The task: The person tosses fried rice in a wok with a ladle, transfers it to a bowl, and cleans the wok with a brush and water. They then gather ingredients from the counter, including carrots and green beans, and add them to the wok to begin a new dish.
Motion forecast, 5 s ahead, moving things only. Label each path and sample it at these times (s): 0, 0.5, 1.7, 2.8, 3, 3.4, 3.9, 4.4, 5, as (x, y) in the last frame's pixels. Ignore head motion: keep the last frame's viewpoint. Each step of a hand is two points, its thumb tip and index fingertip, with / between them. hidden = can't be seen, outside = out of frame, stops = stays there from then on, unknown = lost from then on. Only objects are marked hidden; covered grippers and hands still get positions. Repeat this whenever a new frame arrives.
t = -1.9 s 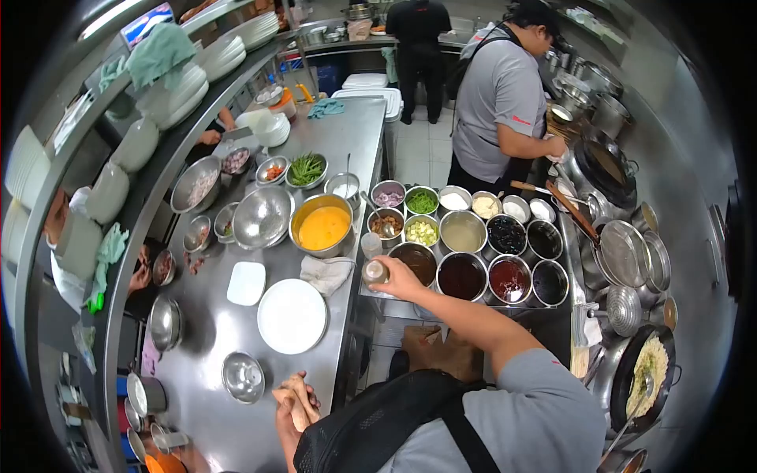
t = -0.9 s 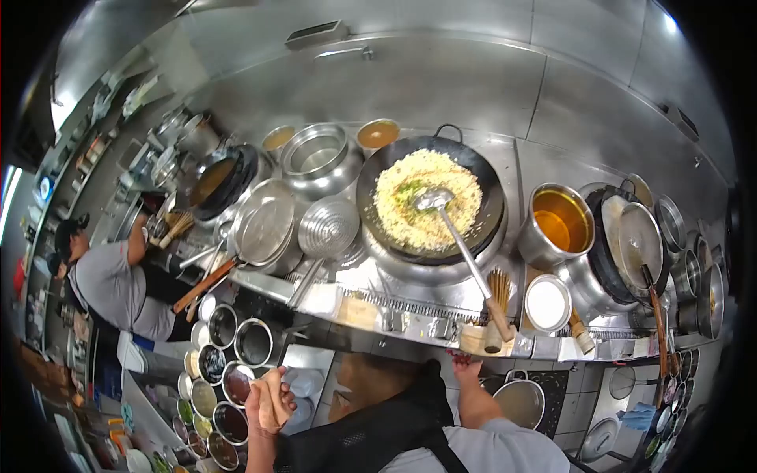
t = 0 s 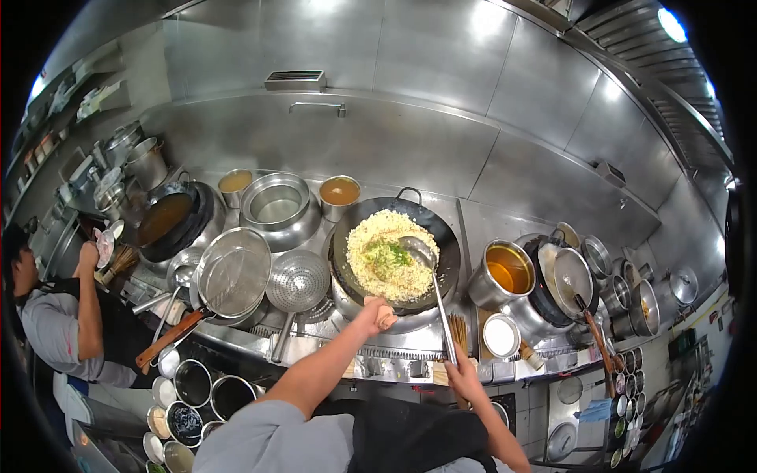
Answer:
black wok: (394, 253) (392, 278) (386, 274) (394, 258) (387, 274) (392, 252) (392, 251) (395, 254) (402, 262)
long metal ladle with wooden grip: (438, 296) (427, 296) (434, 321) (421, 317) (423, 299) (455, 253) (411, 278) (400, 276) (427, 334)
folded peach cloth: (386, 316) (378, 367) (363, 358) (380, 320) (368, 354) (373, 327) (335, 361) (377, 310) (383, 327)
fried rice: (392, 255) (402, 258) (392, 261) (386, 268) (393, 249) (391, 258) (390, 254) (395, 258) (397, 281)
left hand: (386, 299)/(388, 302) (382, 350)/(380, 350) (368, 338)/(367, 340) (381, 307)/(384, 312) (373, 335)/(377, 338) (379, 308)/(381, 317) (333, 347)/(333, 346) (384, 291)/(384, 298) (386, 310)/(387, 312)
right hand: (446, 363)/(453, 342) (459, 356)/(458, 330) (470, 383)/(471, 358) (454, 368)/(452, 345) (445, 358)/(450, 331) (482, 315)/(480, 294) (425, 307)/(424, 293) (419, 314)/(410, 300) (474, 389)/(471, 367)

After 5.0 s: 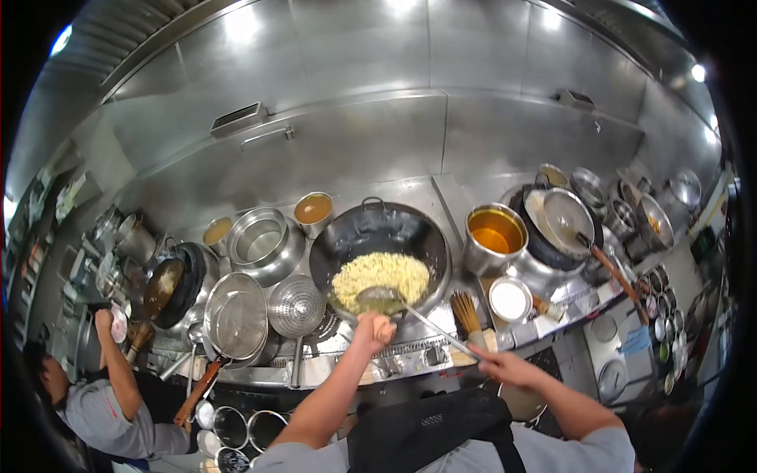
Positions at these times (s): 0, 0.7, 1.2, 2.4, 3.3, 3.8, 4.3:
black wok: (378, 260) (379, 263) (379, 260) (363, 249) (377, 259) stops
long metal ladle with wooden grip: (426, 322) (429, 314) (417, 307) (384, 254) (428, 322) (435, 330) (424, 265)
folded peach cloth: (381, 328) (376, 328) (382, 331) (346, 364) (381, 334) (377, 322) (375, 318)
fried rice: (380, 280) (381, 272) (380, 269) (361, 255) (375, 284) (381, 269) (376, 268)
left hand: (379, 311)/(380, 312) (374, 311)/(375, 315) (377, 312)/(379, 316) (343, 355)/(347, 352) (375, 314)/(375, 317) (372, 301)/(374, 306) (373, 299)/(372, 302)
right hand: (481, 366)/(472, 345) (470, 356)/(462, 334) (458, 345)/(449, 325) (416, 291)/(409, 271) (494, 372)/(484, 349) (484, 379)/(476, 351) (468, 347)/(467, 313)

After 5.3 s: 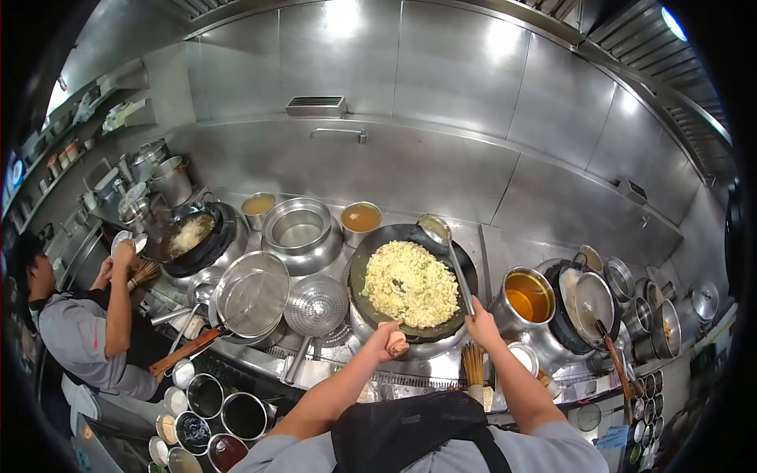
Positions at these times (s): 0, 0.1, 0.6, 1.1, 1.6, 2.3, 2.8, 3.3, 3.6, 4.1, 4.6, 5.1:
black wok: (412, 280) (413, 281) (412, 294) (414, 310) (418, 296) (414, 283) (413, 282) (413, 282) (417, 291) (418, 298) (409, 301) (411, 282)
long metal ladle with wooden grip: (457, 268) (431, 281) (456, 339) (456, 342) (451, 353) (441, 331) (430, 299) (439, 315) (445, 371) (451, 382) (443, 334) (437, 310)
folded peach cloth: (395, 342) (395, 342) (392, 366) (383, 395) (394, 354) (392, 341) (392, 341) (392, 343) (395, 360) (384, 362) (379, 379) (394, 342)
fried rice: (409, 284) (410, 284) (415, 300) (427, 277) (419, 302) (411, 295) (409, 283) (412, 282) (409, 311) (412, 300) (416, 270) (407, 286)
left hand: (402, 321)/(396, 326) (403, 326)/(398, 329) (394, 345)/(396, 348) (393, 380)/(393, 379) (397, 335)/(398, 339) (398, 324)/(398, 327) (396, 325)/(396, 326) (394, 325)/(396, 328) (396, 341)/(395, 346) (387, 341)/(388, 346) (385, 357)/(389, 358) (396, 324)/(399, 328)
right hand: (466, 314)/(474, 292) (447, 324)/(449, 302) (486, 408)/(491, 382) (472, 397)/(477, 374) (470, 400)/(471, 377) (461, 369)/(458, 354) (442, 340)/(445, 322) (462, 372)/(463, 350) (490, 433)/(486, 408) (477, 443)/(481, 417) (457, 391)/(462, 365) (450, 348)/(452, 332)

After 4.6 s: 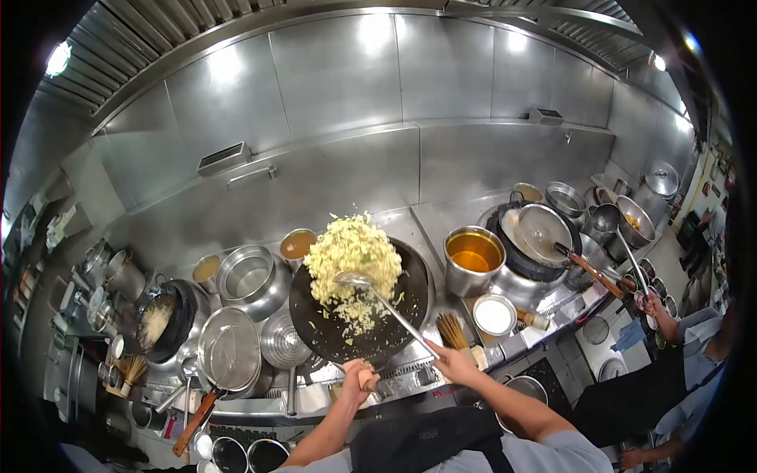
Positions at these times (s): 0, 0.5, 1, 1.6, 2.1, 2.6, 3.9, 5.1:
black wok: (358, 299) (355, 282) (354, 281) (354, 284) (354, 284) (354, 284) (366, 288) (357, 299)
long metal ladle with wooden grip: (396, 315) (386, 297) (375, 283) (401, 309) (411, 306) (424, 310) (411, 341) (413, 350)
folded peach cloth: (364, 377) (363, 341) (363, 340) (357, 340) (353, 384) (333, 378) (367, 348) (356, 371)
fried rice: (352, 270) (353, 287) (351, 282) (350, 283) (350, 283) (350, 283) (365, 309) (358, 305)
left hand: (360, 356)/(364, 356) (358, 324)/(362, 326) (360, 326)/(362, 328) (355, 327)/(361, 331) (354, 371)/(360, 373) (342, 370)/(340, 364) (361, 331)/(363, 333) (356, 353)/(355, 356)
right hand: (434, 359)/(427, 335) (411, 325)/(409, 310) (405, 321)/(401, 301) (459, 347)/(452, 327) (475, 327)/(460, 310) (496, 322)/(474, 307) (474, 380)/(461, 359) (480, 389)/(465, 366)

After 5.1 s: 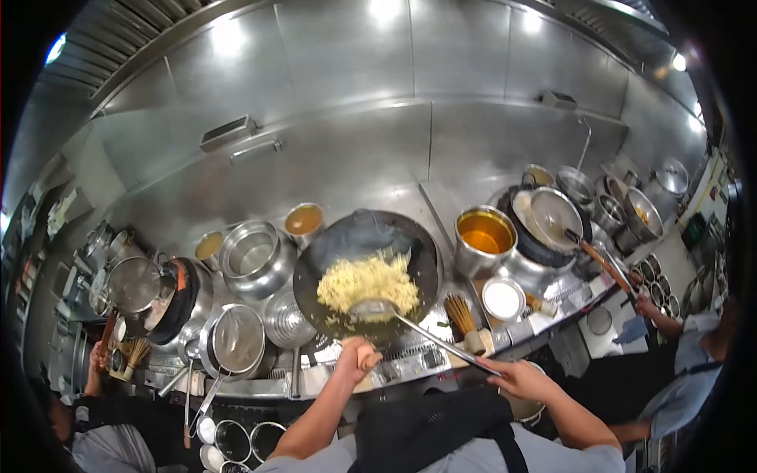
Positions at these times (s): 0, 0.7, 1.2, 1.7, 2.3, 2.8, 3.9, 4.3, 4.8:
black wok: (367, 279) (366, 276) (369, 273) (375, 263) (378, 268) (375, 264) (361, 299) outside hidden
long metal ladle with wooden grip: (426, 336) (432, 334) (402, 311) (434, 307) (406, 325) (406, 325) (421, 315) outside hidden
folded peach cloth: (364, 355) (365, 351) (366, 341) (341, 343) (361, 345) (359, 333) (374, 368) outside hidden
fried rice: (368, 285) (364, 294) (363, 261) (365, 258) (385, 283) (382, 275) (373, 313) outside hidden
left hand: (364, 336)/(364, 338) (361, 329)/(363, 332) (363, 322)/(367, 325) (349, 334)/(346, 329) (362, 329)/(363, 328) (359, 316)/(359, 316) (366, 354)/(372, 356) outside unknown
right hand: (492, 379)/(479, 354) (499, 376)/(486, 355) (442, 363)/(440, 336) (455, 324)/(452, 329) (453, 389)/(455, 372) (438, 391)/(441, 382) (438, 304)/(423, 314) (428, 460)/(414, 471) unknown

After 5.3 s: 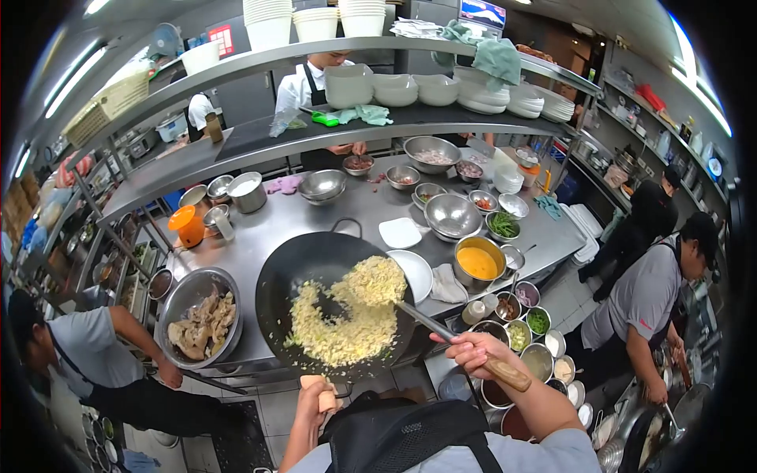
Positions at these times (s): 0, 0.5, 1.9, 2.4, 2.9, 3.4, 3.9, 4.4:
black wok: (335, 306) (314, 339) (336, 276) (335, 338) (319, 294) (303, 271) (314, 266) (338, 249)
long metal ladle with wooden grip: (428, 323) (428, 303) (450, 312) (410, 360) (413, 288) (412, 241) (392, 240) (399, 265)
folded peach cloth: (321, 394) (316, 428) (328, 389) (329, 421) (311, 373) (291, 348) (298, 340) (320, 338)
fried rice: (345, 317) (326, 352) (320, 268) (342, 355) (326, 316) (307, 291) (321, 284) (341, 277)
left hand: (324, 382)/(329, 384) (319, 418)/(320, 416) (331, 374)/(325, 365) (332, 407)/(331, 403) (313, 360)/(314, 357) (294, 335)/(297, 336) (303, 327)/(303, 326) (323, 325)/(327, 326)
right hand: (456, 335)/(436, 334) (447, 335)/(447, 310) (453, 326)/(443, 310) (439, 364)/(441, 368) (446, 297)/(447, 308) (425, 270)/(426, 249) (415, 292)/(414, 267) (414, 312)/(416, 288)

